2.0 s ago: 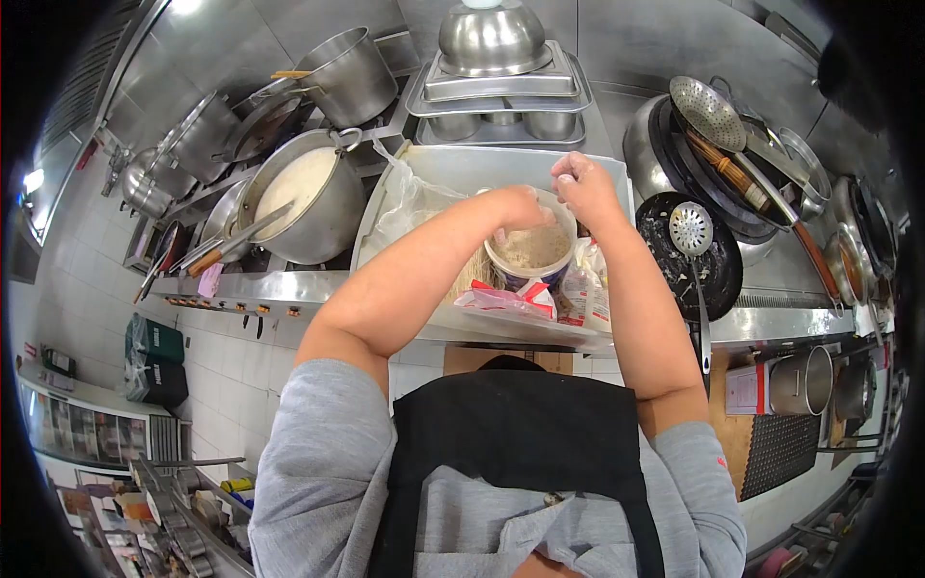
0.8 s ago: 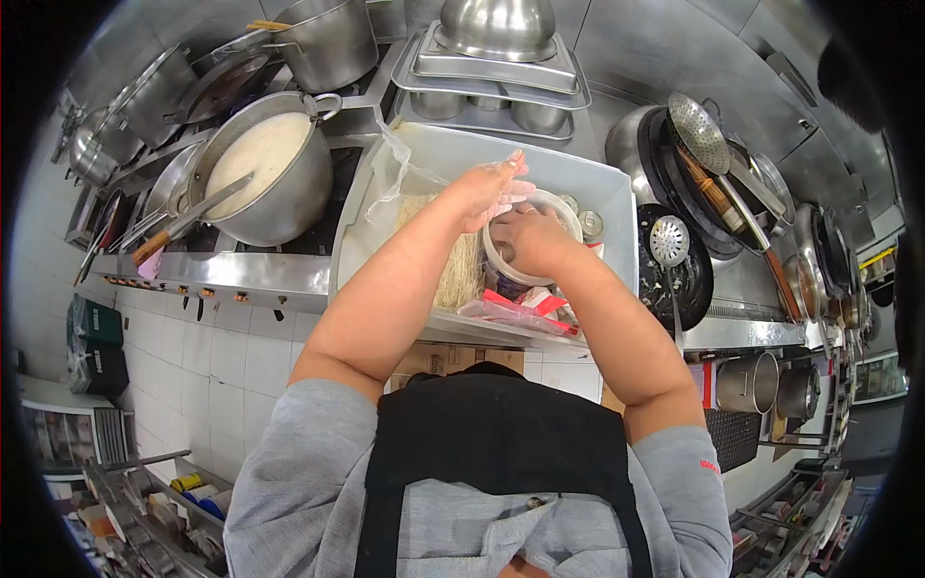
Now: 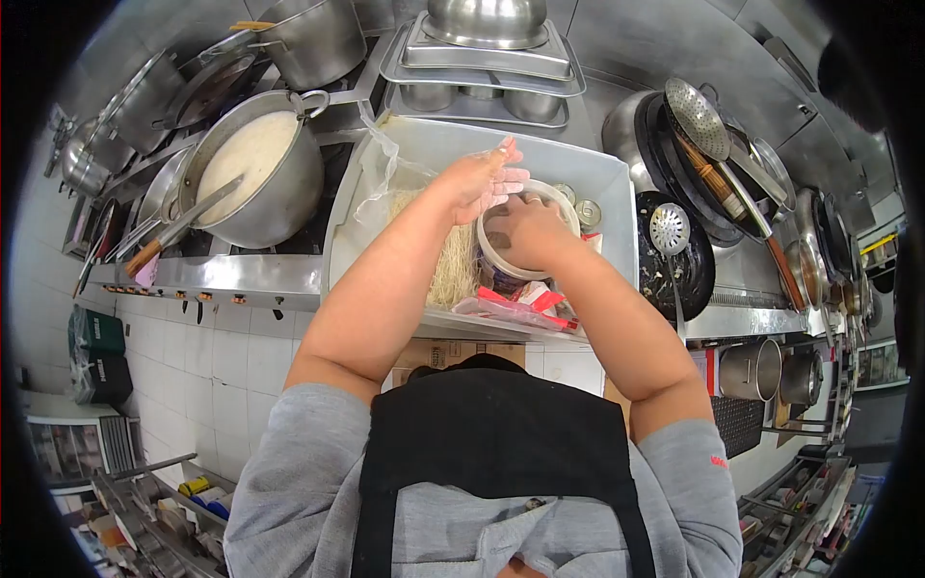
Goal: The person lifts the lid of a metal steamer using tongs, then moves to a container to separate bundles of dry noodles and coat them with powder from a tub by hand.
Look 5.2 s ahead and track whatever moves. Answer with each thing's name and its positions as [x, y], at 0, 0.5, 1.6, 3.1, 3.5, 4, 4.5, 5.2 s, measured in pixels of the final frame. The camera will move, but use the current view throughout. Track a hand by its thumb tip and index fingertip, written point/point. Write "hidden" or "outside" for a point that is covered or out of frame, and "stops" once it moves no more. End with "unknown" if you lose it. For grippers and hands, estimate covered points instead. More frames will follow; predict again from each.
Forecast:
handful of beige powder: [500, 231] [513, 224] [515, 198] [521, 179] [526, 182] [533, 186] [532, 185] [526, 243]
left hand: [510, 135]/[519, 155] [506, 133]/[516, 155] [512, 137]/[525, 152] [521, 153]/[546, 162] [527, 164]/[544, 160] [557, 188]/[565, 164] [556, 186]/[552, 175] [546, 171]/[539, 187]
right hand: [508, 243]/[491, 223] [519, 243]/[503, 227] [514, 204]/[515, 191] [526, 164]/[524, 150] [546, 157]/[539, 159] [564, 139]/[531, 156] [572, 134]/[529, 153] [587, 131]/[552, 151]

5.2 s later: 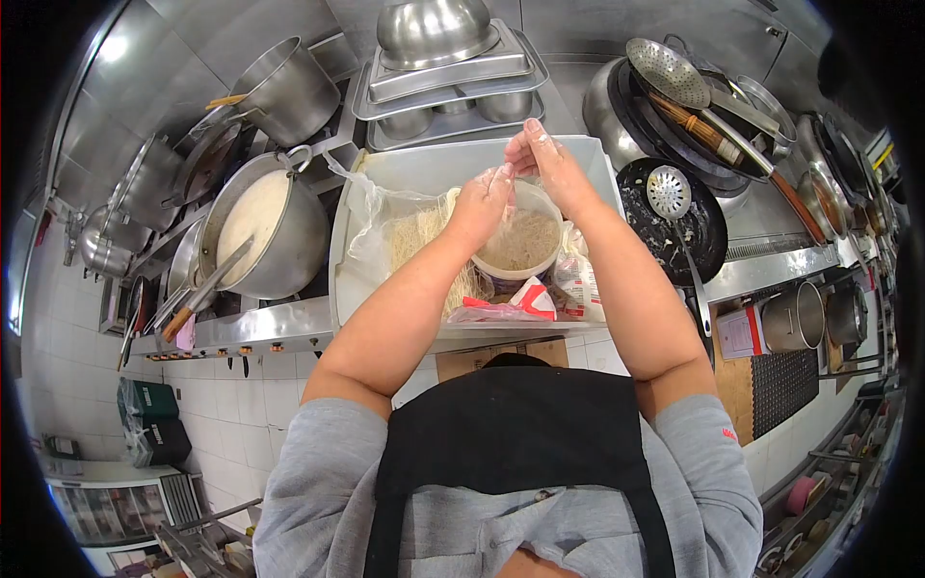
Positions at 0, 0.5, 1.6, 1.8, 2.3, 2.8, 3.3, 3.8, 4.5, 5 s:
handful of beige powder: [520, 238] [520, 238] [492, 234] [496, 232] [489, 237] [487, 233] [499, 199] [492, 198] [510, 206] [497, 207]
left hand: [509, 169]/[509, 186] [509, 175]/[512, 174] [478, 153]/[503, 166] [479, 151]/[501, 165] [479, 146]/[504, 162] [477, 143]/[502, 161] [458, 134]/[490, 149] [462, 137]/[494, 153] stops
right hand: [531, 119]/[509, 148] [532, 232]/[523, 219] [521, 260]/[505, 209] [516, 254]/[500, 209] [510, 253]/[495, 210] [489, 250]/[481, 215] [493, 208]/[490, 193] [479, 198]/[487, 197] [507, 207]/[501, 200] [492, 203]/[504, 199]

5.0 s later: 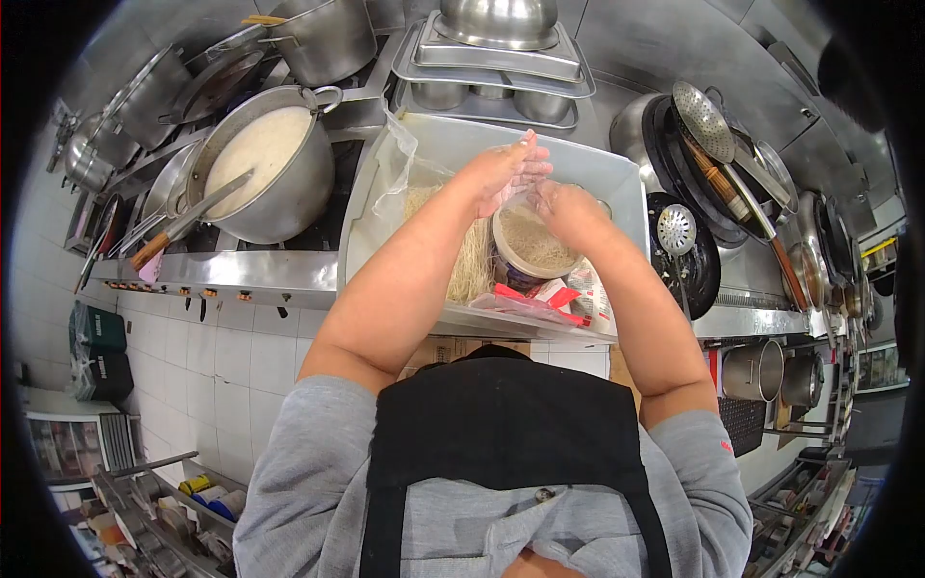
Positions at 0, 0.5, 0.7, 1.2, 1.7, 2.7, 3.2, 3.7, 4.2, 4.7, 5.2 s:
handful of beige powder: [536, 202] [510, 227] [511, 230] [514, 230] [529, 219] [536, 203] [527, 229] [514, 231] [525, 222] [523, 219] [537, 196]
left hand: [531, 128]/[546, 152] [533, 130]/[546, 154] [533, 132]/[543, 155] [530, 131]/[543, 153] [532, 132]/[544, 155] [534, 133]/[546, 154] [534, 134]/[546, 155] [535, 136]/[545, 156] [534, 134]/[546, 156] [536, 136]/[546, 157] [549, 148]/[555, 165]
right hand: [534, 197]/[542, 197] [514, 237]/[507, 207] [515, 244]/[505, 215] [531, 256]/[510, 217] [531, 219]/[527, 203] [527, 200]/[533, 201] [547, 251]/[534, 203] [516, 247]/[508, 211] [530, 223]/[515, 202] [521, 221]/[524, 208] [532, 195]/[538, 201]

